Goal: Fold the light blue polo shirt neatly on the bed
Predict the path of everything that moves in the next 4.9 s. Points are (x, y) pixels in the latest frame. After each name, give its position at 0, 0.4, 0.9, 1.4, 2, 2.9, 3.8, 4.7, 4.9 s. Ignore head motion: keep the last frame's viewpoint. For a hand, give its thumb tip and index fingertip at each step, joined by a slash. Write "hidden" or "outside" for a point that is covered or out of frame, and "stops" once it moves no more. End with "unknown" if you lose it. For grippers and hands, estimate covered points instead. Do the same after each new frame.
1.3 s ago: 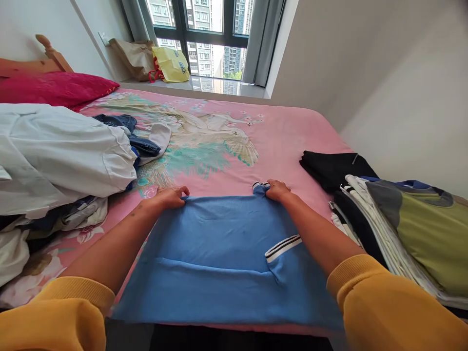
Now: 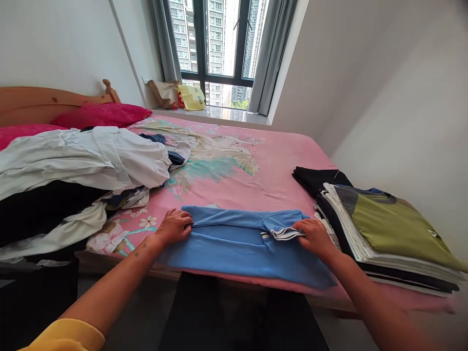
light blue polo shirt: (243, 244) (243, 243) (241, 240) (244, 240) (241, 240) (242, 236) (259, 239) (241, 240) (241, 239)
left hand: (190, 225)/(194, 224) (189, 206)/(195, 203) (196, 203)/(195, 206) (201, 212)/(203, 209) (201, 219)/(210, 217) (280, 245)/(292, 233) (311, 212)/(306, 216) (297, 254)/(303, 246) (298, 257)/(304, 248)
right hand: (297, 234)/(292, 230) (294, 213)/(290, 214) (293, 211)/(289, 207) (282, 208)/(279, 206) (275, 215)/(269, 213) (302, 271)/(295, 266) (283, 225)/(279, 215) (302, 212)/(298, 205) (292, 218)/(292, 210)

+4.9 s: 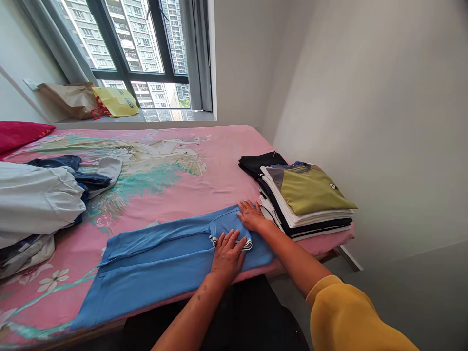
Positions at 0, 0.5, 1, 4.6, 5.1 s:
light blue polo shirt: (186, 256) (188, 253) (198, 257) (235, 235) (232, 238)
left hand: (243, 252)/(247, 240) (209, 268)/(214, 262) (119, 276)/(109, 263) (222, 216)/(215, 206) (225, 229)/(215, 213)
right hand: (237, 213)/(237, 205) (223, 233)/(223, 221) (207, 248)/(208, 231) unknown

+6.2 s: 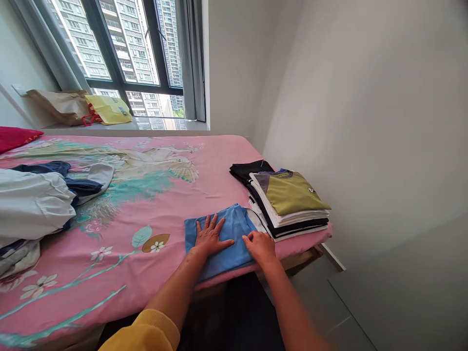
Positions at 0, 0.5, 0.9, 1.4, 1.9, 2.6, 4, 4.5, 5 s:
light blue polo shirt: (221, 241) (222, 242) (223, 240) (221, 238) (225, 239) (223, 238) (216, 251) (215, 245) (189, 177)
right hand: (246, 236)/(249, 241) (249, 241)/(248, 235) (220, 226)/(217, 219) (248, 234)/(246, 223) (274, 249)/(272, 239) (269, 236)/(267, 230) (195, 228)/(183, 223) (198, 213)/(193, 214) (218, 165)/(218, 162)

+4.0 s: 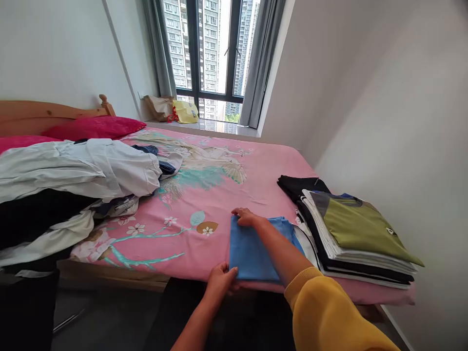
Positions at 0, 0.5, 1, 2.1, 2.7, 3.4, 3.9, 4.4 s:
light blue polo shirt: (260, 251) (263, 244) (259, 175) (246, 255) (241, 251) stops
left hand: (240, 266)/(236, 270) (238, 251)/(232, 252) (233, 180)/(230, 177) (226, 272)/(237, 265) (233, 248)/(229, 233) (222, 225)/(218, 216) (220, 210)/(220, 210) (219, 209)/(219, 202)
right hand: (242, 222)/(231, 214) (249, 210)/(245, 209) (286, 169)/(286, 166) (274, 273)/(266, 264) (254, 253)/(252, 241) (261, 249)/(262, 239) stops

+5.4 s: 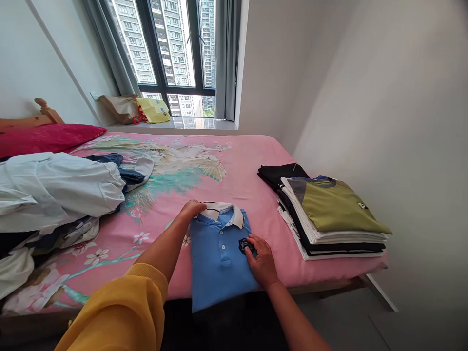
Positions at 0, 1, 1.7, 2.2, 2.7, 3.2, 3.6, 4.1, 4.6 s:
light blue polo shirt: (223, 255) (224, 258) (224, 243) (224, 243) (225, 242) (226, 243) (226, 244) (226, 242) (227, 247)
left hand: (208, 205)/(202, 210) (207, 221)/(208, 221) (206, 212)/(208, 217) (206, 223)/(206, 221) (199, 220)/(195, 218) (208, 214)/(207, 218) (214, 217)/(209, 217) (203, 212)/(205, 209) (203, 215)/(208, 207)
right hand: (248, 248)/(246, 240) (246, 228)/(244, 223) (217, 214)/(213, 210) (216, 214)/(212, 213) (219, 207)/(216, 205) (219, 206)/(214, 204) (220, 206)/(214, 203) (229, 200)/(226, 195) (236, 207)/(233, 205)

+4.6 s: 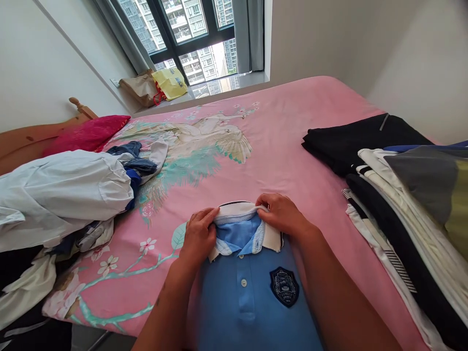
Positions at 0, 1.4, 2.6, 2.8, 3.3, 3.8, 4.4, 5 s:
light blue polo shirt: (247, 286) (248, 287) (247, 284) (246, 281) (240, 275) stops
left hand: (211, 224)/(219, 209) (253, 253)/(247, 240) (233, 234)/(229, 242) (235, 233)/(230, 241) (229, 234)/(229, 239) (237, 228)/(234, 240) (234, 237)/(234, 242) (234, 236)/(236, 240)
right hand: (262, 210)/(258, 207) (258, 204)/(256, 201) (250, 237)/(244, 239) (248, 237)/(243, 240) (247, 235)/(244, 237) (245, 234)/(243, 236) (242, 236)/(241, 234) (246, 234)/(243, 235)

